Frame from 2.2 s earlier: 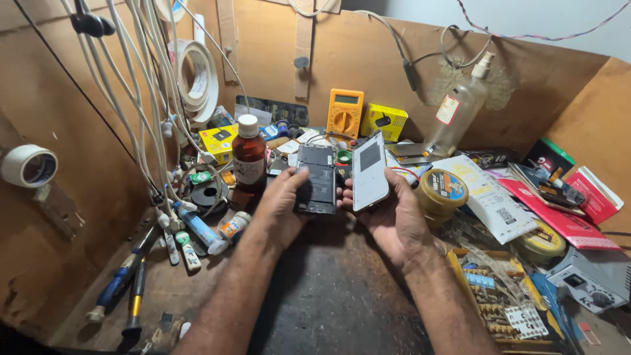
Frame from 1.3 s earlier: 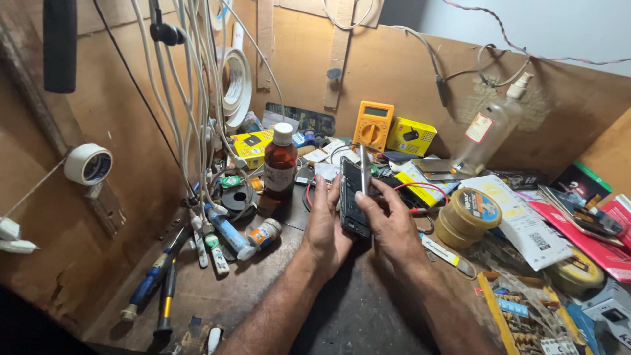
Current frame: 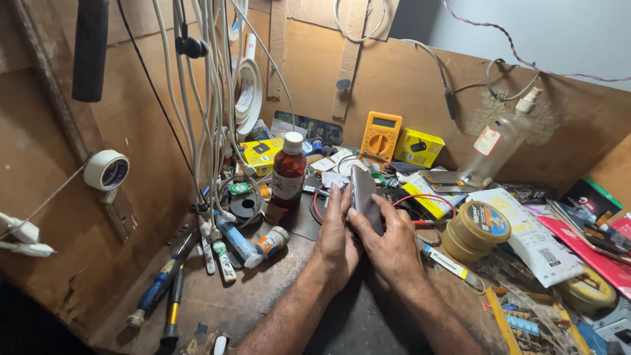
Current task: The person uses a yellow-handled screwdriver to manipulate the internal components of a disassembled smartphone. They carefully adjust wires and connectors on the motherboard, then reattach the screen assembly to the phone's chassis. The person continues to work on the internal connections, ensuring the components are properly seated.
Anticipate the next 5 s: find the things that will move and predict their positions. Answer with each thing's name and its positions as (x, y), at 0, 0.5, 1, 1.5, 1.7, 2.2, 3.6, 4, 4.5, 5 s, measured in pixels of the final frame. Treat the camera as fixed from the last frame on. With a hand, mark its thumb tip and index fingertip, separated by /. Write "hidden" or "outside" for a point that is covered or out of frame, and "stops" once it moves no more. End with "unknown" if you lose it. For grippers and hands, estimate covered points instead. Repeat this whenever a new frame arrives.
black smartphone: (351, 202) (348, 209) (347, 208) (349, 212) (351, 211) (350, 211) (369, 240) (369, 248) (369, 246) (361, 238)
silver phone back cover: (366, 198) (357, 200) (347, 202) (348, 206) (351, 206) (350, 207) (369, 240) (369, 248) (369, 246) (361, 238)
left hand: (330, 188)/(359, 183) (340, 192)/(362, 186) (346, 207)/(352, 190) (351, 213)/(355, 196) (353, 218)/(355, 197) (350, 215)/(355, 198) (361, 187)/(369, 195) (359, 190)/(368, 198) (357, 193)/(363, 198) (339, 188)/(347, 190)
right hand: (353, 217)/(377, 197) (363, 216)/(363, 201) (360, 242)/(351, 213) (378, 249)/(356, 219) (377, 245)/(359, 222) (376, 245)/(360, 223) (398, 199)/(383, 202) (391, 203)/(383, 212) (388, 213)/(382, 219) (376, 228)/(370, 237)

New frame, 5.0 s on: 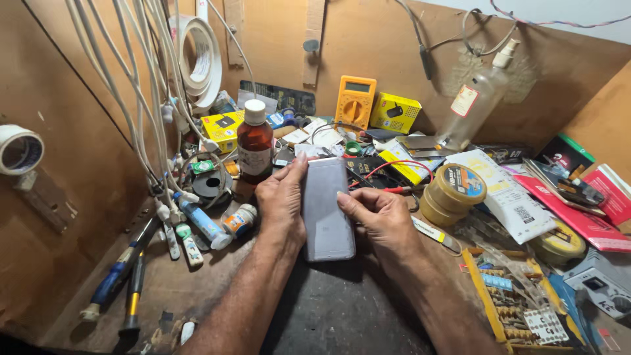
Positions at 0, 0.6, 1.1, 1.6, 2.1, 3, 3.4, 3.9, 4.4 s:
black smartphone: (327, 209) (329, 196) (334, 201) (322, 196) (329, 194) (338, 195) stops
small SIM card tray: hidden hidden hidden hidden hidden hidden hidden (413, 235) (390, 187)
left hand: (302, 157)/(312, 160) (324, 160)/(304, 142) (312, 157)/(320, 149) (307, 158)/(312, 155) (327, 164)/(326, 159) (343, 175)/(315, 153) stops
right hand: (341, 197)/(337, 207) (332, 208)/(337, 189) (338, 196)/(341, 191) (329, 199)/(339, 192) (338, 192)/(343, 172) (410, 207)/(404, 210) (419, 237)/(427, 235) (414, 236)/(427, 238) (399, 188)/(393, 184)

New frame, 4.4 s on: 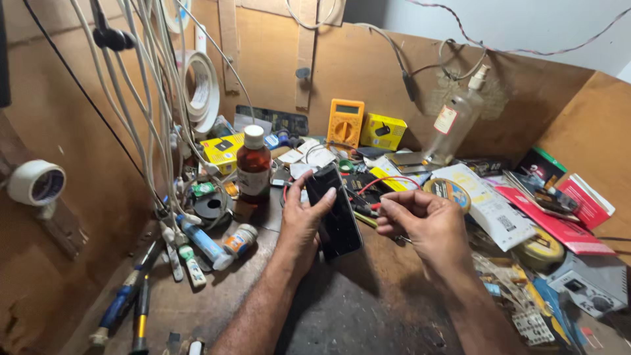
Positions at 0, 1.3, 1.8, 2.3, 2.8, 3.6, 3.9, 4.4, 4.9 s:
small SIM card tray: (380, 202) (352, 195) (346, 193) (346, 195) (342, 194) (346, 194) (345, 193) (345, 187) (329, 195)
left hand: (332, 195)/(313, 172) (331, 195)/(313, 174) (332, 195)/(314, 175) (331, 196)/(313, 174) (332, 195)/(313, 174) (331, 195)/(312, 175) (331, 196)/(313, 175) (313, 184)/(307, 181) (306, 185)/(307, 179)
right hand: (387, 203)/(382, 200) (361, 192)/(355, 187) (355, 190)/(354, 189) (352, 192)/(350, 191) (349, 197)/(345, 188) (352, 193)/(350, 190) (350, 194)/(349, 190) (352, 190)/(346, 182) (336, 194)/(334, 188)

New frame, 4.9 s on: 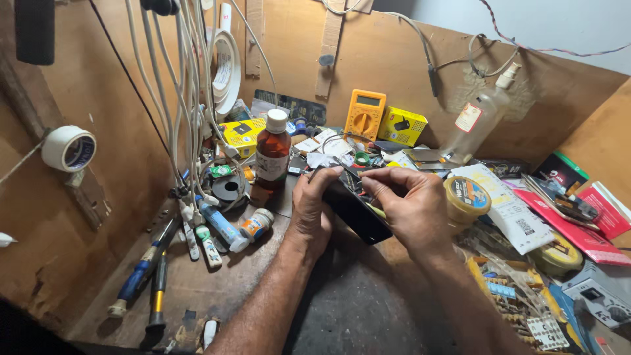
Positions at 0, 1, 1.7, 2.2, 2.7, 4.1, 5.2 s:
black smartphone: (355, 209) (350, 206) (371, 216) (359, 175) (348, 176) (332, 174) (325, 172)
small SIM card tray: (357, 181) (351, 181) (399, 189) (390, 191) (382, 193) (365, 201) (359, 202)
left hand: (334, 169)/(334, 164) (319, 160)/(336, 159) (364, 193)/(355, 192) (350, 180)/(354, 176) (352, 179)/(356, 169) (359, 173)/(344, 161) (350, 169)/(339, 158)
right hand: (365, 181)/(362, 175) (359, 179)/(357, 172) (406, 185)/(409, 183) (422, 182)/(422, 182) (385, 195)/(387, 196) (368, 206)/(369, 207) (362, 212)/(364, 197)

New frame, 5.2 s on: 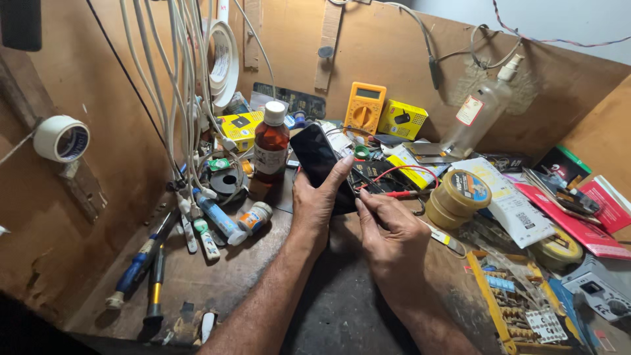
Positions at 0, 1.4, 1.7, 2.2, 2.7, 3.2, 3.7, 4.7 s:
black smartphone: (323, 166) (323, 168) (324, 170) (326, 168) (329, 170) (328, 170) (329, 169) (346, 146)
small SIM card tray: (357, 195) (374, 192) (373, 195) (367, 192) (365, 193) (360, 196) (359, 196) (380, 175)
left hand: (348, 162)/(337, 151) (339, 158)/(343, 156) (339, 159)/(345, 159) (349, 161)/(343, 157) (354, 165)/(347, 167) (353, 166)/(345, 163) (358, 168)/(340, 161) (368, 139)/(363, 150)
right hand: (360, 205)/(362, 190) (380, 196)/(377, 184) (378, 199)/(374, 186) (376, 197)/(376, 186) (374, 199)/(372, 190) (368, 203)/(368, 194) (368, 205)/(365, 195) (380, 186)/(383, 168)

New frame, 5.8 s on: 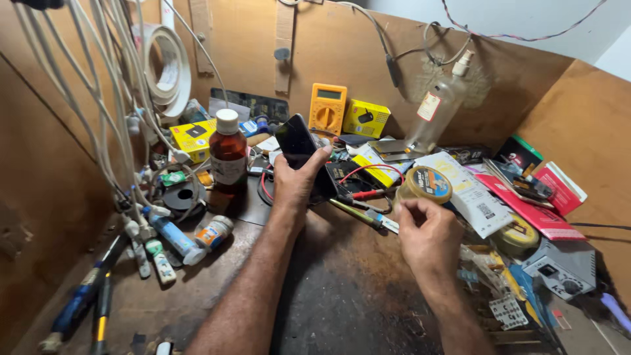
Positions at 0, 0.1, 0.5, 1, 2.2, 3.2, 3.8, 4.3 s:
black smartphone: (305, 156) (310, 159) (320, 182) (318, 184) (317, 180) (310, 175) stops
dark SIM card tray: hidden hidden hidden hidden hidden (339, 182) (336, 177) (355, 180)
left hand: (326, 148)/(308, 150) (330, 155)/(324, 158) (341, 167)/(330, 175) (338, 173)/(330, 177) (338, 171)/(330, 172) (322, 157)/(322, 153) stops
right hand: (398, 203)/(403, 201) (397, 224)/(398, 221) (388, 212)/(393, 209) (378, 228)/(383, 221) (373, 218)/(384, 223) (350, 177)/(351, 170) (342, 179)/(346, 167) (360, 181)/(360, 173)

